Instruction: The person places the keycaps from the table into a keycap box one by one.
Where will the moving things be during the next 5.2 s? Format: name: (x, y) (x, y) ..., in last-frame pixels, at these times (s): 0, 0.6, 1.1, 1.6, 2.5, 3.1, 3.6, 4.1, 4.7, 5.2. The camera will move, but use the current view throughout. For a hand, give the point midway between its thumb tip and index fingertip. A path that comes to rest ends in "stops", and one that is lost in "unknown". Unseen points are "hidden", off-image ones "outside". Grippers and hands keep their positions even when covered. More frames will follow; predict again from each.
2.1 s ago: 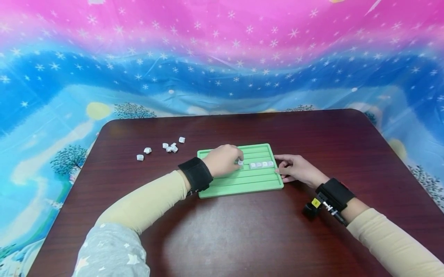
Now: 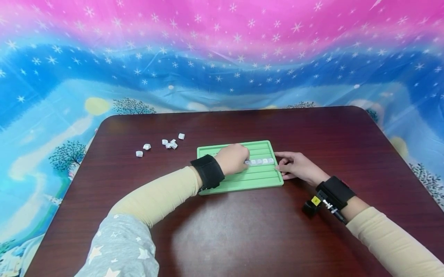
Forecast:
left hand: (247, 166) (247, 158) (224, 141) (180, 132) (167, 141) (167, 144) (166, 144) (166, 143) (166, 143) (171, 146)

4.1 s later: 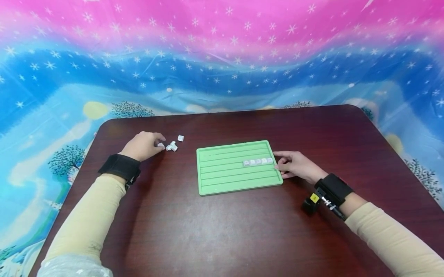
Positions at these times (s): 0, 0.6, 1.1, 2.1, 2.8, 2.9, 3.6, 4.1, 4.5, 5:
white keycap: (160, 145) (161, 146) (166, 147) (178, 151) (189, 154) (189, 154) (206, 157) (217, 158) (226, 161) (232, 161)
left hand: (165, 145) (166, 145) (170, 148) (182, 153) (193, 157) (193, 158) (209, 161) (221, 160) (229, 165) (235, 164)

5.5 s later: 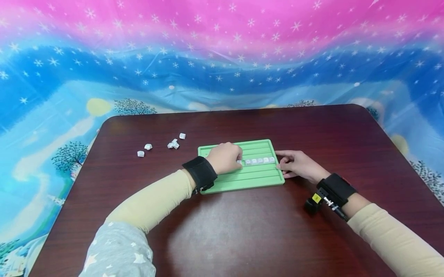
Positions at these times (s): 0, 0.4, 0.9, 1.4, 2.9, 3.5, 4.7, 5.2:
white keycap: (141, 154) (141, 154) (141, 154) (141, 154) hidden hidden (150, 152) (151, 151)
white keycap: (148, 146) (148, 146) (148, 146) (148, 146) hidden hidden (150, 141) (151, 137)
left hand: (238, 165) (242, 164) (244, 166) (245, 166) (186, 140) (155, 145) (153, 153) (155, 151)

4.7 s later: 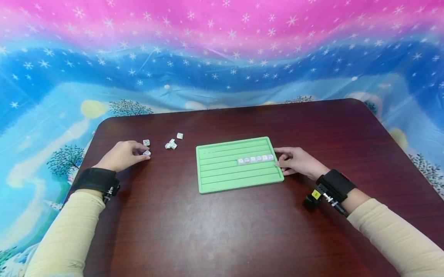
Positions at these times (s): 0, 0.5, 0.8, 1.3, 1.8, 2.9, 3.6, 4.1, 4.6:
white keycap: (147, 153) (148, 152) (147, 150) (148, 151) (155, 150) (172, 153) (182, 150) (191, 153) (200, 154)
left hand: (150, 154) (152, 152) (152, 151) (153, 151) (157, 151) (175, 154) (188, 153) (195, 155) (204, 157)

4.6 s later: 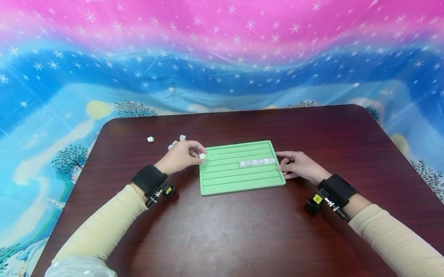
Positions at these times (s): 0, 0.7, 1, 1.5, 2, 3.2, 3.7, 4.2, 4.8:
white keycap: (203, 156) (216, 155) (220, 157) (228, 159) (232, 164) (237, 164) stops
left hand: (207, 159) (220, 158) (224, 159) (232, 162) (236, 168) (239, 167) (240, 167) (237, 160) (202, 154)

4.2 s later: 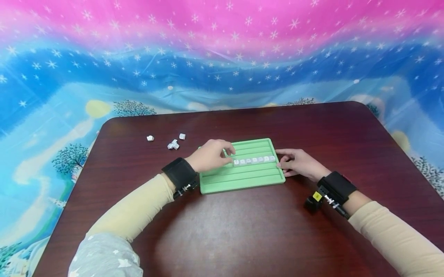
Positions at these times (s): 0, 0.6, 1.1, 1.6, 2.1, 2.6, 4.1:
white keycap: (176, 146) (176, 146) (176, 146) (176, 146) (176, 146) (176, 146) (187, 146)
left hand: (236, 158) (201, 152) (176, 147) (178, 146) (180, 146) (180, 146) (192, 147)

